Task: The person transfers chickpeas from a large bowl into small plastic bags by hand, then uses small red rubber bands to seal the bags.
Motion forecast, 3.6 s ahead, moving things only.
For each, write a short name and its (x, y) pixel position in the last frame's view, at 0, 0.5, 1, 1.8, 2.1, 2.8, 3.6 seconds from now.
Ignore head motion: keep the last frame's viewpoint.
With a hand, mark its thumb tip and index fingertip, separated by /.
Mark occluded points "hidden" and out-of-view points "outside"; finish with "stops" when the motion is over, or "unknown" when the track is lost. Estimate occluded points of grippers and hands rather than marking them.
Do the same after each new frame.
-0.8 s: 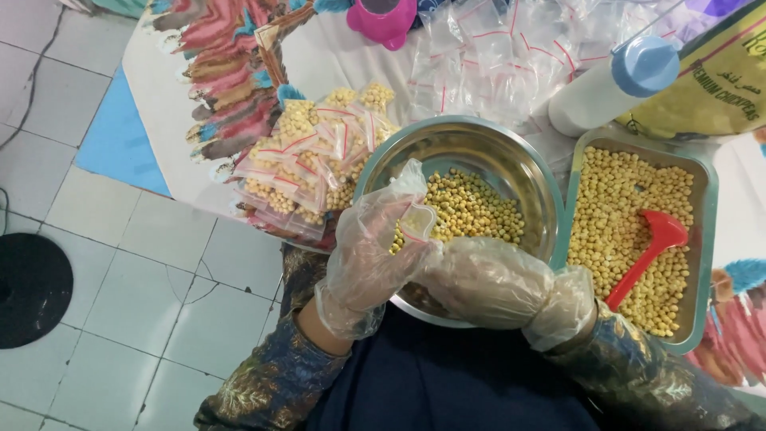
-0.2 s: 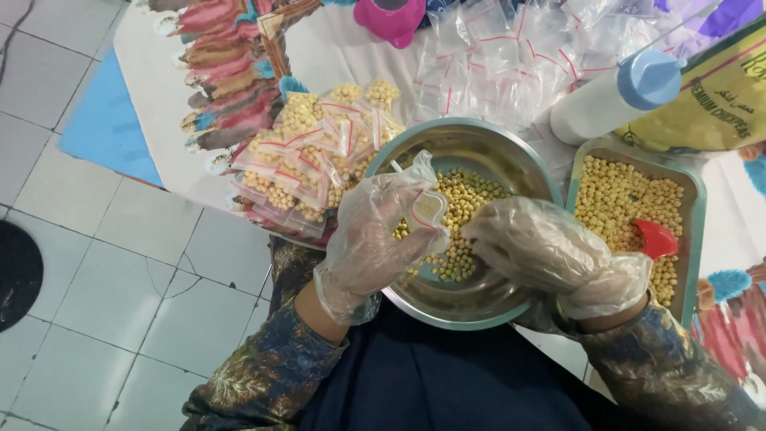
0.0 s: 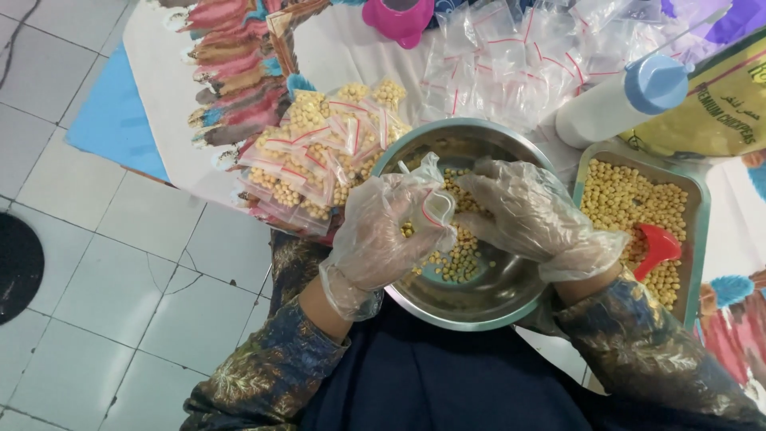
small clear zip bag with red seal: (436, 210) (441, 210) (442, 217) (442, 233) (442, 237) (442, 227) (446, 228)
left hand: (454, 234)/(441, 195) (461, 231)/(445, 191) (457, 230)/(441, 196) (462, 260)/(453, 209) (463, 263)/(458, 218) (459, 252)/(451, 205) (460, 250)/(452, 212)
right hand: (459, 225)/(467, 195) (447, 239)/(452, 211) (457, 227)/(456, 211) (488, 238)/(474, 225) (483, 241)/(465, 229) (480, 221)/(474, 204) (468, 247)/(470, 224)

